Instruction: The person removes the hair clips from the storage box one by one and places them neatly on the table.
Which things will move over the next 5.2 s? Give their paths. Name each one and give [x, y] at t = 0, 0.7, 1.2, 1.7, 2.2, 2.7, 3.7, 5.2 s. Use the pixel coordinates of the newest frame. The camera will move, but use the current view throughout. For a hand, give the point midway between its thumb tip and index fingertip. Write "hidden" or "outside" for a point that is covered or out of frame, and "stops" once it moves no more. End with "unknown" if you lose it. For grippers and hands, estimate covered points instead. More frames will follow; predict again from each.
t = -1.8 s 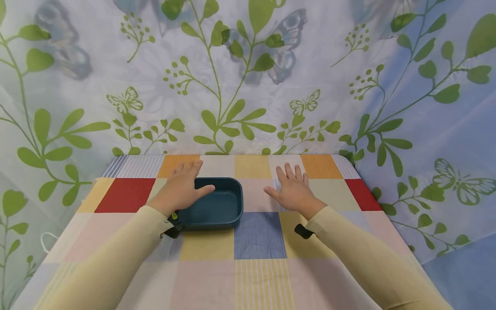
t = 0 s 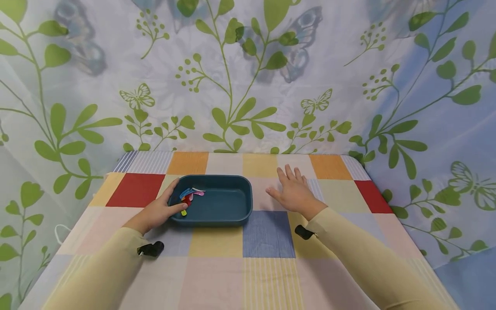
right hand: [277, 179] [250, 176] [225, 173] [200, 179] [195, 188] [192, 195] [196, 198] [197, 201]

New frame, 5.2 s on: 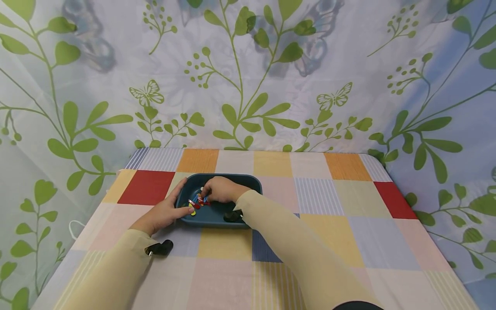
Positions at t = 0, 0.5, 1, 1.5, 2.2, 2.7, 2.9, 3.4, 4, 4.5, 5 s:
light blue hair clip: [199, 197] [201, 199] [204, 200] [201, 200] [202, 205] [201, 205] [202, 203] [201, 199] [213, 178] [243, 173] [269, 172]
right hand: [207, 201] [206, 201] [207, 203] [207, 201] [206, 206] [206, 207] [206, 207] [204, 198] [217, 180] [243, 172] [268, 172]

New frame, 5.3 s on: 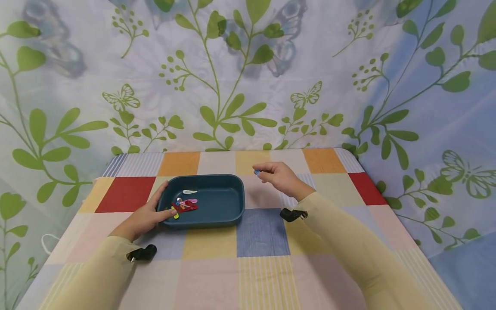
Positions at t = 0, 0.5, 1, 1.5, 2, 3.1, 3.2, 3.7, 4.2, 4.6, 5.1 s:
light blue hair clip: [257, 172] [262, 182] [259, 189] stops
right hand: [259, 172] [264, 182] [263, 190] [262, 193] [263, 193] [263, 191] [263, 188] [249, 173] [222, 175] [208, 179] [192, 186]

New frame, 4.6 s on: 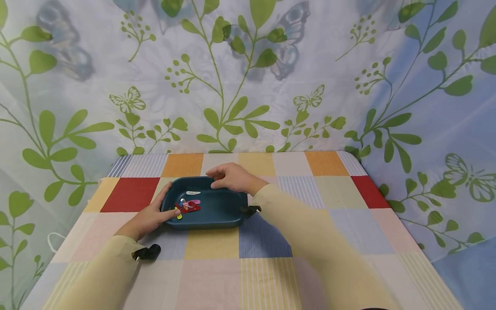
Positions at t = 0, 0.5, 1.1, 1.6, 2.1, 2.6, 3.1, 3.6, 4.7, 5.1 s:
right hand: [211, 180] [196, 187] [189, 201] [188, 207] [191, 208] [191, 208] [192, 208] [191, 207] [192, 206] [189, 203]

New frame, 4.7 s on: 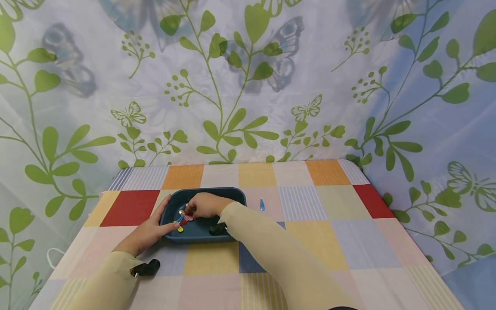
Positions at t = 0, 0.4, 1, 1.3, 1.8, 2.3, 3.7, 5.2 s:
red hair clip: [188, 214] [189, 212] [190, 205] [194, 197] [208, 185] [226, 180] [269, 196] [268, 204]
right hand: [191, 217] [188, 214] [189, 206] [194, 199] [208, 186] [227, 181] [271, 198] [270, 205]

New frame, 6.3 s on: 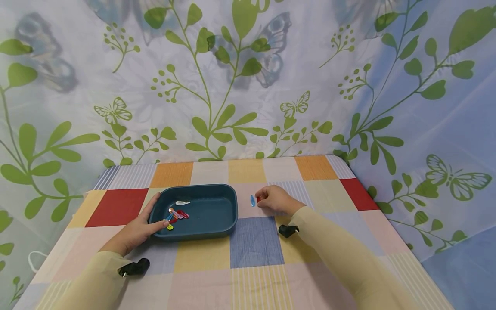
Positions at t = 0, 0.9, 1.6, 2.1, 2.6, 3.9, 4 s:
right hand: [260, 202] [237, 182] [216, 183] [202, 187] [190, 193] [177, 217] [178, 218]

